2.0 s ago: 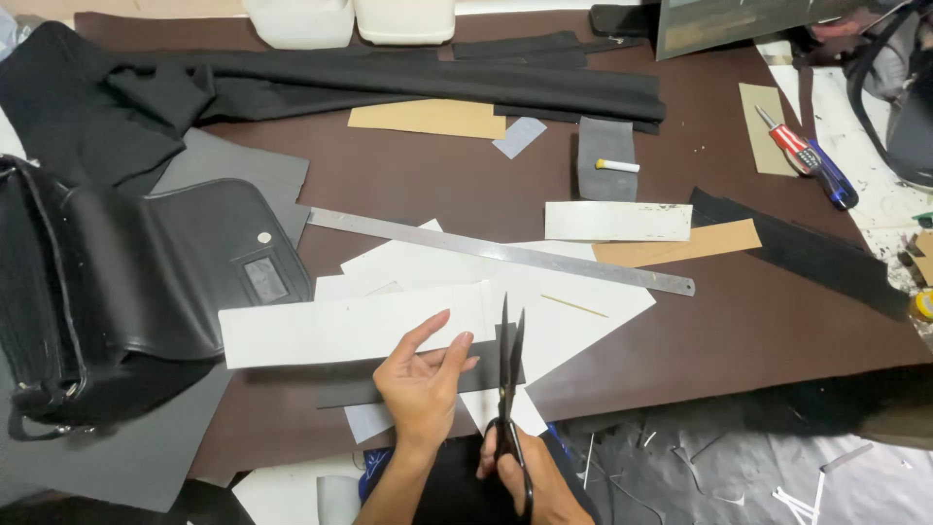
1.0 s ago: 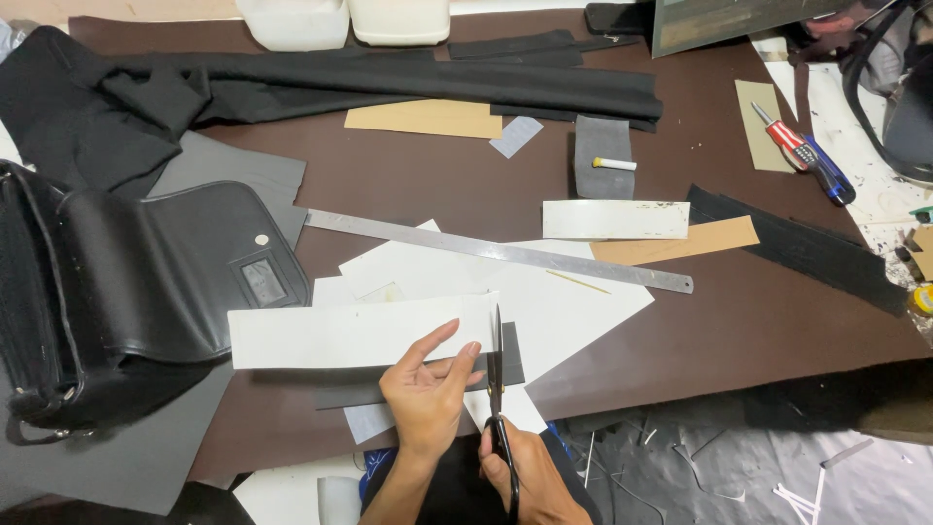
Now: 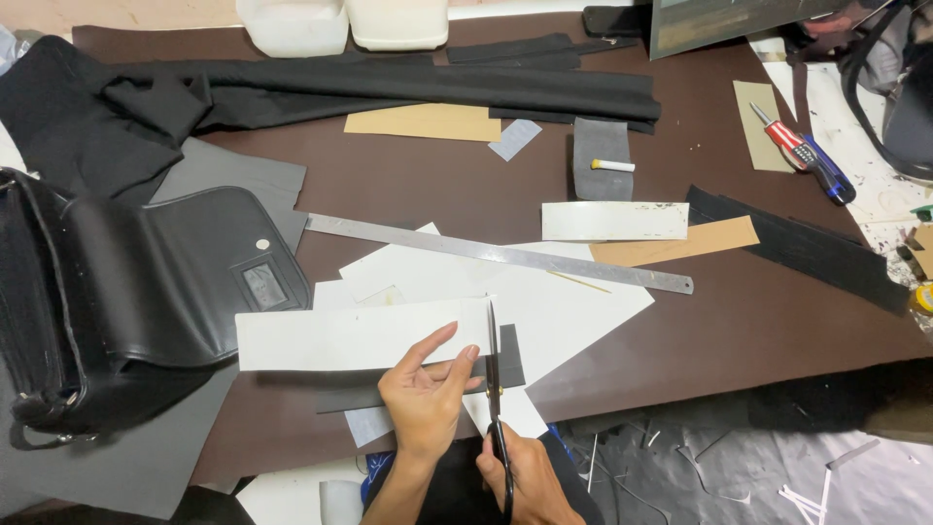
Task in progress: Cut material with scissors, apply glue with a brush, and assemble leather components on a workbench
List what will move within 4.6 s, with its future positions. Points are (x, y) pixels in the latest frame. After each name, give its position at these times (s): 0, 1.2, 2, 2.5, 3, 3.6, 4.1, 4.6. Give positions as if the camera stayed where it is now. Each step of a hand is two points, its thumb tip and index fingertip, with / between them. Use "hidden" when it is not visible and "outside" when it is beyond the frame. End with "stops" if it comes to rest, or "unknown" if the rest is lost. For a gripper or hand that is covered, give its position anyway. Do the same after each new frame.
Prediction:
black-handled scissors: (494, 398) (537, 369) (622, 342) (609, 356) (488, 393) stops
long white card strip: (364, 334) (383, 312) (442, 357) (429, 326) (351, 325) (364, 325) stops
left hand: (473, 351)/(457, 325) (479, 366)/(473, 339) (342, 394)/(324, 361) (497, 382)/(465, 333) (462, 338)/(445, 311) (470, 342)/(454, 313) stops
right hand: (480, 451)/(486, 464) (513, 402)/(509, 443) (560, 347)/(584, 369) (545, 356)/(564, 374) (485, 451)/(482, 464) (478, 443)/(485, 461) stops

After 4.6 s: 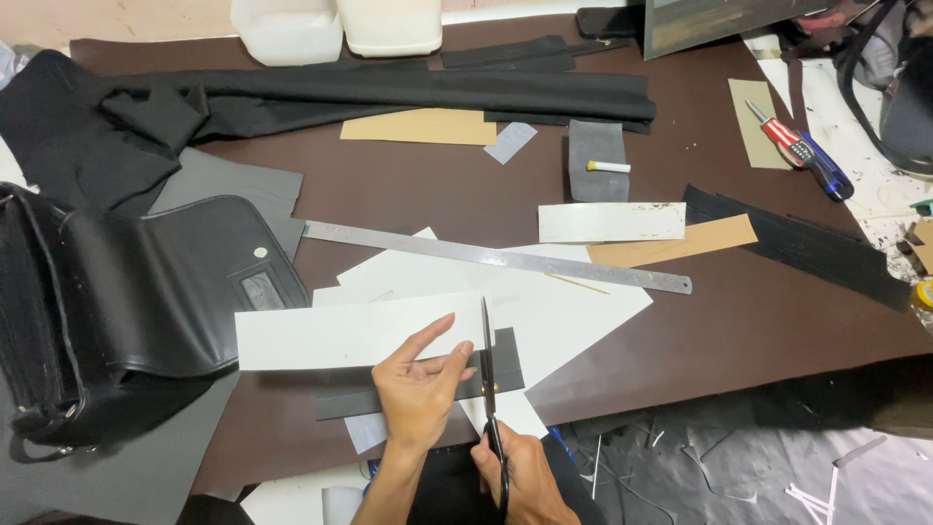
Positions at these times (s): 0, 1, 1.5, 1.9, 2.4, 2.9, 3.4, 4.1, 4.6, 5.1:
black-handled scissors: (490, 394) (551, 352) (594, 297) (605, 315) stops
long white card strip: (360, 332) (371, 328) (334, 348) (311, 362) (308, 367) (415, 360) (566, 376) (443, 410) (412, 371) (416, 370)
small white card offcut: (499, 305) (499, 305) (499, 305) (478, 308) (509, 316) (547, 479) stops
left hand: (468, 346)/(452, 318) (474, 345)/(460, 317) (427, 364)/(418, 353) (428, 376)/(422, 369) (420, 375)/(417, 366) (497, 428)/(498, 424) (457, 454)/(469, 465) (341, 433)/(333, 425) (322, 388)/(305, 380) (328, 389)/(303, 378)
right hand: (475, 442)/(484, 467) (527, 384)/(540, 416) (580, 332)/(588, 315) (499, 313)/(493, 305) (513, 323)/(515, 323) (487, 370)/(472, 342) (592, 364)/(595, 347) (536, 399)/(540, 399) (499, 365)/(510, 361) (497, 361)/(515, 351)

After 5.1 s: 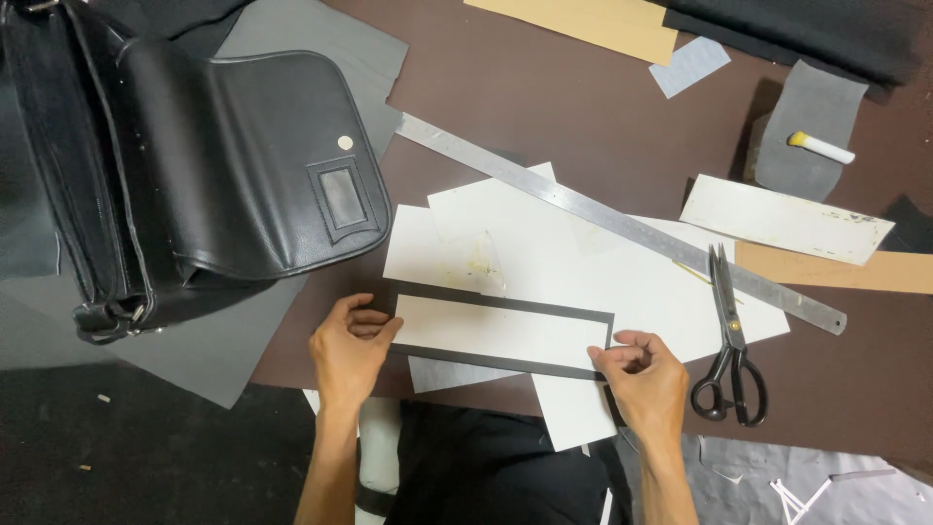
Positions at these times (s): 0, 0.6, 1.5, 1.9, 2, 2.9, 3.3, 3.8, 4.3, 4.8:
long white card strip: (500, 334) (498, 334) (498, 334) (498, 334) (498, 334) (497, 336) (499, 332) (530, 327) stops
left hand: (400, 323)/(374, 302) (503, 393)/(499, 337) (505, 394)/(497, 336) (506, 394)/(498, 335) (507, 394)/(498, 335) (417, 329)/(413, 309) (445, 346)/(430, 307) (471, 341)/(456, 311) (463, 337)/(446, 317) (468, 338)/(445, 313)
right hand: (593, 350)/(615, 343) (591, 361)/(600, 350) (564, 399)/(570, 363) (566, 400)/(572, 364) (567, 400)/(571, 365) (579, 372)/(583, 365) (581, 370)/(591, 345) (616, 368)/(625, 343) stops

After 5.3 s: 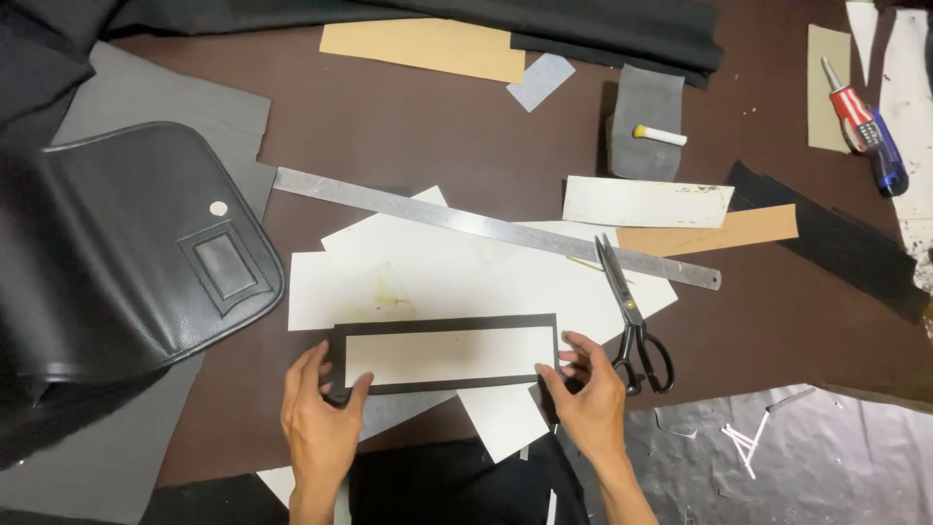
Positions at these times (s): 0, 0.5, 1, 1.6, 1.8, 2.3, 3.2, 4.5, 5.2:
long white card strip: (449, 356) (445, 340) (436, 336) stops
dark grey rectangular leather piece: (445, 356) (443, 343) (431, 339) stops
small white glue brush: (660, 136) (660, 136) (663, 133) (759, 181) (828, 255) (802, 438) (623, 283) (611, 295) (611, 295)
short stained white card: (647, 203) (647, 203) (647, 203) (684, 215) (715, 262) (773, 477) hidden hidden hidden
narrow tan card strip: (709, 233) (709, 233) (709, 233) (709, 233) (709, 233) (709, 233) (709, 233) (788, 182) outside
left hand: (368, 378)/(324, 343) (359, 347)/(329, 309) (548, 237)/(544, 195) (641, 215)/(643, 210) (674, 251)/(686, 246) (710, 407)/(708, 394) (550, 295)/(552, 281) (646, 178)/(618, 77) (637, 184)/(611, 88)
right hand: (542, 369)/(566, 335) (544, 354)/(562, 348) (678, 156)/(678, 131) (748, 202)/(719, 203) (809, 275)/(769, 270) (807, 461)/(784, 472) (640, 298)/(629, 280) (812, 187)/(806, 188) (645, 190)/(660, 148)

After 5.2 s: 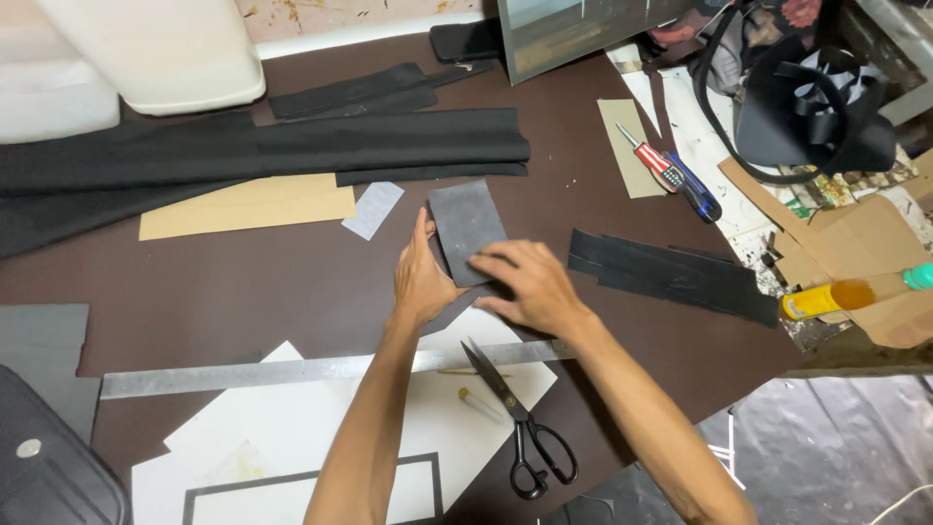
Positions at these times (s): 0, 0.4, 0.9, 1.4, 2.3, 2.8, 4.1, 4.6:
long white card strip: (312, 500) (312, 500) (312, 500) (312, 500) outside outside outside outside
dark grey rectangular leather piece: (311, 502) (311, 502) (311, 502) (311, 502) (313, 521) outside outside outside
small white glue brush: (480, 404) (480, 404) (477, 404) (429, 297) (445, 325) (446, 338) (253, 401) (230, 415)
grey flexible cover sheet: (469, 232) (578, 177) (539, 238) stops
small tub of amber glue: (456, 248) (456, 250) (410, 274) (410, 307) stops
left hand: (475, 289)/(423, 212) (469, 295)/(434, 230) (419, 326)/(386, 252) (349, 395)/(308, 310) outside (218, 462)/(209, 417) outside/(224, 486) outside/(223, 488)
right hand: (475, 300)/(472, 262) (626, 183)/(628, 185) (482, 420)/(488, 405) (422, 305)/(426, 293) (448, 333)/(440, 327) (449, 330)/(450, 335) (243, 408)/(250, 394) (218, 427)/(223, 412)

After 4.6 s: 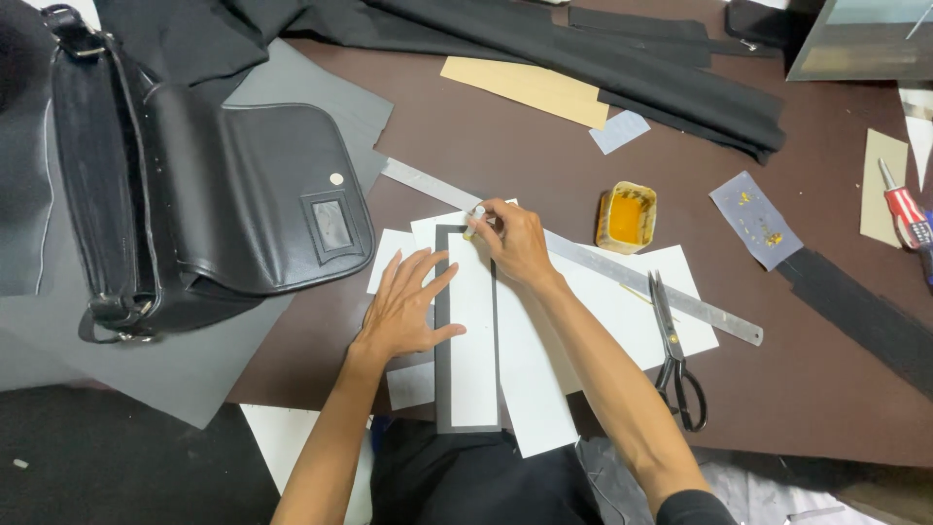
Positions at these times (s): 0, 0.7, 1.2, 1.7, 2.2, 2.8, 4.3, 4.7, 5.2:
small white glue brush: (475, 222) (490, 222) (496, 241) (491, 264) (638, 202) (653, 240) (490, 287) (487, 241) (492, 309)
left hand: (467, 330)/(457, 267) (468, 331)/(456, 267) (467, 331)/(456, 268) (466, 331)/(456, 267) (466, 313)/(460, 266) (472, 332)/(460, 280) stops
right hand: (471, 223)/(476, 215) (489, 224)/(495, 215) (498, 242)/(502, 232) (490, 264)/(495, 254) (638, 202)/(644, 195) (658, 239)/(662, 234) (489, 288)/(493, 280) (490, 239)/(493, 233) (489, 312)/(492, 304)

